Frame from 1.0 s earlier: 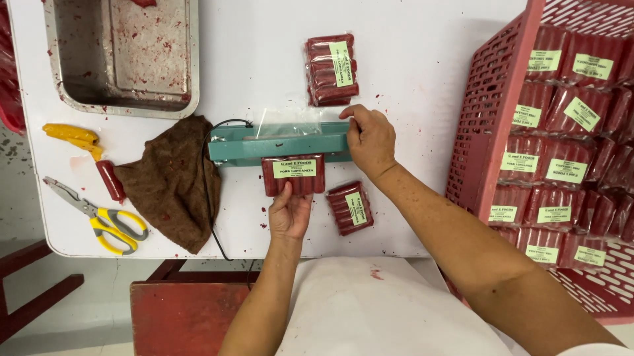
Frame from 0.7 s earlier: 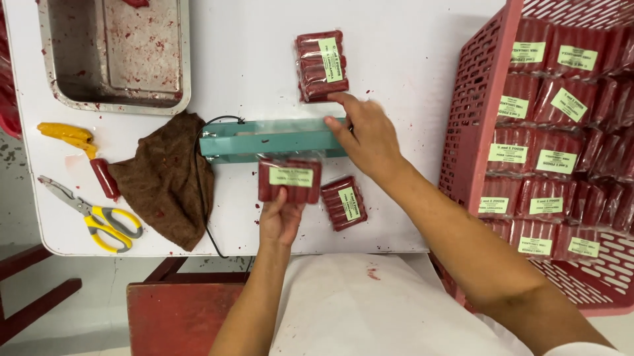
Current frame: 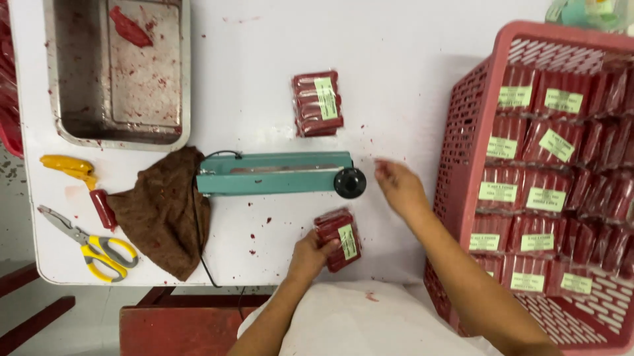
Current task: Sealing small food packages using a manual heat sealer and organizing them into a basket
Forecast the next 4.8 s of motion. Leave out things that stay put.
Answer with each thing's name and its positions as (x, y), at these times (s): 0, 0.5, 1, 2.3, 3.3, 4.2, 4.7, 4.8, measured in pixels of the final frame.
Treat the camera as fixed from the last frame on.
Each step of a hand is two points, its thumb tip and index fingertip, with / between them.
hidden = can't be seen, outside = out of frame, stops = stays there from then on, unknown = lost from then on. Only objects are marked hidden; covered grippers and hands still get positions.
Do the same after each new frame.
labelled pack of red sausages: (317, 98) (319, 94) (336, 269) (301, 284) (307, 304) (288, 305) (304, 282) (305, 282)
left hand: (339, 239)/(329, 237) (316, 269)/(311, 268) (321, 260)/(336, 223) (280, 271)/(290, 257) (282, 297)/(297, 271) (259, 288)/(269, 265) (275, 271)/(279, 246) (277, 272)/(281, 246)
right hand: (374, 176)/(377, 164) (330, 104)/(338, 96) (356, 278)/(357, 226) (362, 262)/(354, 214) (378, 276)/(366, 230) (442, 249)/(449, 227) (459, 279)/(459, 230) (422, 291)/(434, 229)

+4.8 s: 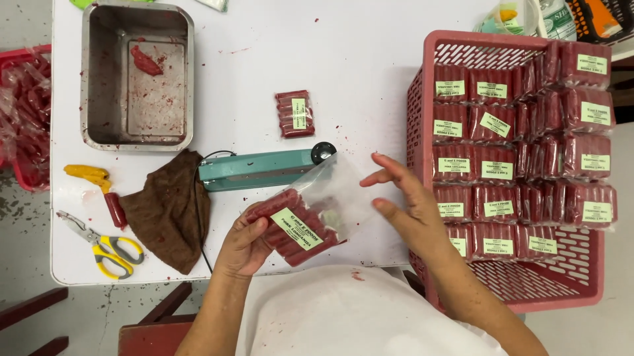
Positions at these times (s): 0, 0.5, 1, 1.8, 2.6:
right hand: (375, 200)/(377, 153) (351, 221)/(368, 154) (346, 213)/(368, 143) (346, 221)/(356, 195) (369, 204)/(369, 194)

